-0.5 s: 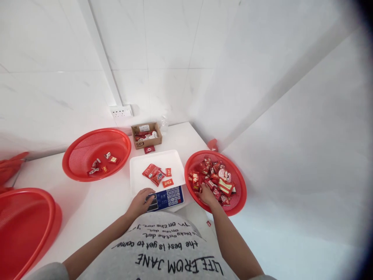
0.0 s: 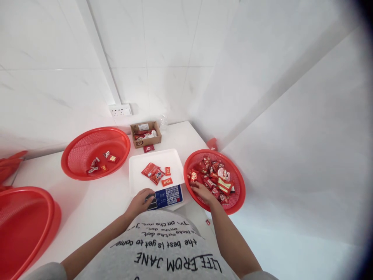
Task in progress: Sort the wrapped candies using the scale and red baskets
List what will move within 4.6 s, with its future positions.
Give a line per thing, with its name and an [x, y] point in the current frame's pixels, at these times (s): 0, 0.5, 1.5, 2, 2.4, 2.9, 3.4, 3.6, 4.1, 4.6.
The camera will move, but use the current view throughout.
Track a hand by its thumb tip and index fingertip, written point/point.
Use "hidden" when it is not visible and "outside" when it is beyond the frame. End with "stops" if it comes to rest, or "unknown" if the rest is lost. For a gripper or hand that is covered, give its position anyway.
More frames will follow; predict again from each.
red plastic basket: [96, 153] [96, 153] [96, 153] [87, 158] [67, 163] [42, 170] stops
red plastic basket: [22, 229] [22, 229] [22, 229] [22, 229] [68, 217] [87, 211] stops
pair of red candy packets: [153, 173] [153, 173] [153, 173] [153, 173] [153, 173] [153, 173] [154, 171] [156, 170] [132, 166] [114, 189]
dark red wrapped candy: hidden [179, 170] [167, 175] stops
left hand: [152, 197]/[155, 194] [152, 196]/[155, 194] [116, 172]/[111, 165] [78, 189]/[69, 186] unknown
right hand: [191, 188]/[188, 184] [184, 171]/[182, 164] [186, 187]/[189, 178] stops

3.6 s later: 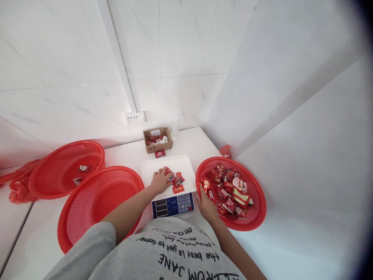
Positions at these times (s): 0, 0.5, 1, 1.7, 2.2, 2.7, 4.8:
red basket full of candies: [231, 194] [232, 194] [232, 193] [230, 192] [231, 188] [232, 185] [231, 190]
pair of red candy packets: [168, 176] [145, 170] [125, 194] stops
left hand: [172, 182]/[174, 173] [147, 173]/[146, 164] [145, 184]/[140, 172] [165, 165]/[166, 158] [161, 145]/[161, 141] [163, 139]/[162, 141] unknown

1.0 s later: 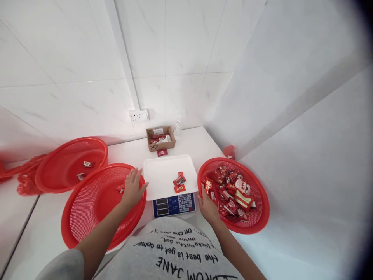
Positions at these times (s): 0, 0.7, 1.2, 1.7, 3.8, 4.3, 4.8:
crumpled white wrapper: [166, 139] [166, 139] [167, 138] [168, 138] hidden hidden [42, 224]
left hand: [146, 182]/[142, 170] [166, 164]/[168, 157] [163, 144]/[163, 140] [165, 138]/[165, 140] unknown

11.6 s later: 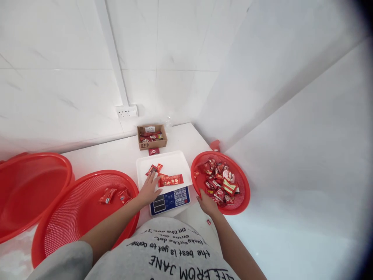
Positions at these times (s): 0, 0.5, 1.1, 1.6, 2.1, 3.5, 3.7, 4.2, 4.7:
red and white wrapped candy: hidden hidden hidden hidden hidden [186, 196] [176, 187] [152, 178] [153, 167]
left hand: [162, 189]/[162, 177] [166, 189]/[167, 179] [165, 195]/[162, 184] [165, 196]/[163, 186] [169, 192]/[168, 184] [191, 193]/[188, 196] [179, 185]/[176, 187] [158, 180]/[151, 171] [168, 180]/[161, 166]
right hand: [198, 196]/[199, 189] [198, 196]/[198, 189] [206, 188]/[206, 180] [205, 194]/[202, 185] [206, 196]/[201, 187] [191, 193]/[185, 186] [200, 187]/[196, 180] [208, 198]/[205, 189] [206, 198]/[203, 189]

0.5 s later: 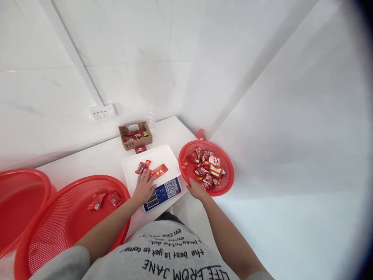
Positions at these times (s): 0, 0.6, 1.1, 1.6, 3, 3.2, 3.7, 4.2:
red and white wrapped candy: hidden hidden hidden hidden [174, 188] [163, 181] [140, 177] [140, 165]
left hand: [155, 184]/[155, 175] [155, 191]/[151, 181] [155, 191]/[152, 183] [158, 187]/[157, 180] [177, 183]/[176, 187] [166, 178]/[164, 180] [146, 178]/[138, 170] [157, 175]/[148, 164]
right hand: [187, 185]/[187, 179] [194, 177]/[195, 170] [194, 182]/[191, 175] [195, 184]/[190, 177] [178, 184]/[172, 178] [186, 176]/[182, 171] [198, 186]/[194, 178] [195, 186]/[192, 178]

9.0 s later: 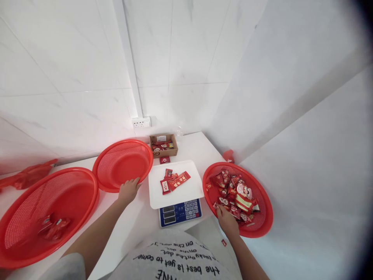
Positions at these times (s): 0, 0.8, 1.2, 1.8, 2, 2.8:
long red candy packet: [180, 180] [180, 180] [182, 181] [171, 169] [164, 170] hidden
left hand: [141, 183]/[139, 180] [157, 182]/[155, 172] [179, 189]/[178, 178] [169, 174]/[170, 175] [163, 171]/[164, 174] unknown

